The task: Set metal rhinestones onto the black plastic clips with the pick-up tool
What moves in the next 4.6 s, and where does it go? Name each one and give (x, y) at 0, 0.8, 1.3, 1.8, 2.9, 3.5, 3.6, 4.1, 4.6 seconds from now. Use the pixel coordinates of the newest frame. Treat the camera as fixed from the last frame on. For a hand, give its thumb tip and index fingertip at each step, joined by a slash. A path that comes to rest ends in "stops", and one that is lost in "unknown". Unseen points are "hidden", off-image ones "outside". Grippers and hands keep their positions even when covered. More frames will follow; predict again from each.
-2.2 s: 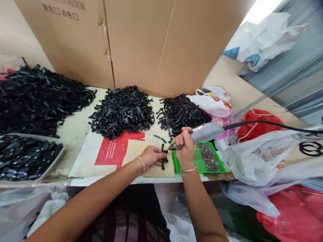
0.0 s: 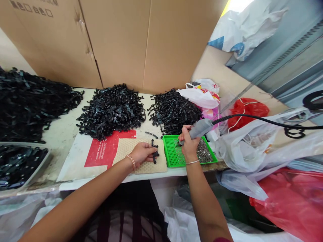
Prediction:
gray corded electric pick-up tool: (198, 130) (207, 132) (187, 136) (186, 136) (187, 136) (187, 137) (187, 137) (179, 136) (207, 131)
right hand: (184, 128)/(185, 128) (191, 127)/(191, 126) (169, 133)/(171, 132) (168, 134)/(171, 133) (169, 134)/(171, 134) (169, 135)/(171, 134) (169, 135)/(171, 134) (161, 137)/(164, 139) (188, 127)/(190, 127)

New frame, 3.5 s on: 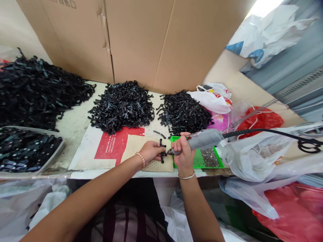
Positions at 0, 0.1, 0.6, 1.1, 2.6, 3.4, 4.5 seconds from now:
gray corded electric pick-up tool: (200, 141) (200, 141) (193, 139) (221, 136) (210, 134) (209, 134) (198, 133)
left hand: (169, 148)/(163, 150) (168, 148)/(163, 150) (168, 148)/(162, 151) (167, 148)/(164, 151) (165, 154)/(165, 151) stops
right hand: (182, 136)/(183, 136) (182, 136)/(183, 136) (175, 138)/(176, 140) (202, 130)/(202, 130) (195, 131)/(196, 131) (194, 132)/(195, 133) (182, 128)/(183, 130)

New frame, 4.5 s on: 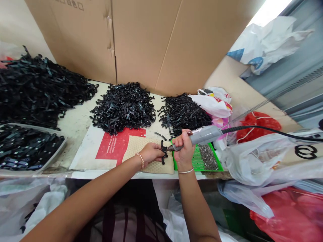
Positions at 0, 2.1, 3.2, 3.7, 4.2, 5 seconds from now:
gray corded electric pick-up tool: (200, 136) hidden hidden hidden (198, 127) (198, 127)
curved black plastic strip: (160, 136) (160, 136) (160, 136) (160, 136) (160, 136) (140, 140)
left hand: (167, 156)/(166, 153) (168, 146)/(162, 145) outside (30, 122)/(46, 121) (58, 110)/(53, 118) (95, 133)/(98, 139)

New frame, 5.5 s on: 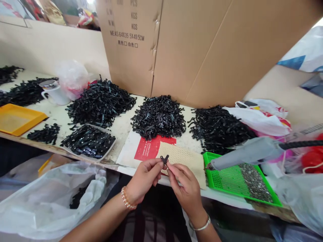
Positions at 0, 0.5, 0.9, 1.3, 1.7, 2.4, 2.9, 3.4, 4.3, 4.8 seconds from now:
curved black plastic strip: (166, 163) (167, 165) (166, 164) (158, 159) (131, 155) (149, 161) (154, 164) (154, 168) (154, 174) (156, 174)
black plastic clip arm: (166, 160) (167, 162) (166, 161) (153, 152) (130, 147) (148, 153) (149, 155) (150, 158) (153, 163) (152, 163)
short black plastic clip piece: hidden hidden hidden hidden (151, 134) (154, 143) (155, 154) (157, 159) (158, 161) (158, 163)
left hand: (165, 163)/(166, 169) (167, 165)/(167, 171) (167, 165)/(166, 168) (154, 150)/(155, 157) (131, 147)/(134, 151) (147, 153)/(149, 161) (152, 159)/(156, 162) (153, 172)/(157, 166) (152, 163)/(154, 171) (153, 166)/(155, 168)
right hand: (172, 174)/(166, 163) (172, 176)/(168, 165) (170, 176)/(166, 163) (166, 166)/(161, 159) (149, 137)/(151, 134) (153, 146)/(156, 137) (161, 160)/(159, 154) (155, 165)/(159, 156) (162, 163)/(162, 156) (161, 164)/(163, 161)

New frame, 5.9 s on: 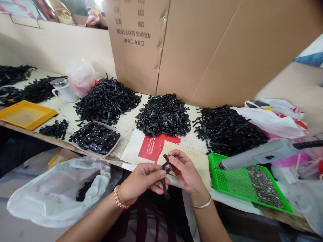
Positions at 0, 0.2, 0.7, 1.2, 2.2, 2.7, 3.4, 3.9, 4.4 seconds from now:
gray corded electric pick-up tool: (260, 154) (260, 154) (260, 154) (260, 154) (260, 154) (260, 154) (260, 154) (260, 154) (282, 155)
curved black plastic strip: (165, 187) (164, 186) (163, 182) (164, 180) hidden hidden hidden hidden hidden
short black plastic clip piece: (166, 161) (165, 160) (166, 159) (166, 157) hidden hidden (169, 164) (187, 160) (208, 163)
left hand: (169, 174)/(170, 178) (168, 172)/(168, 177) (168, 169)/(167, 175) (169, 168)/(168, 174) (138, 122)/(147, 121) unknown

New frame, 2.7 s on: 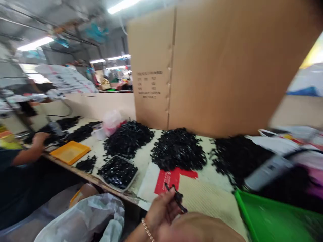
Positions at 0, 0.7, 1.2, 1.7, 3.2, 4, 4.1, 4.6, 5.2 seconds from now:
gray corded electric pick-up tool: (267, 173) (267, 173) (267, 173) (296, 186) (302, 191) (278, 178) (276, 178) (276, 179) (280, 181)
short black plastic clip piece: hidden (184, 197) (204, 196) (233, 204) (235, 209) stops

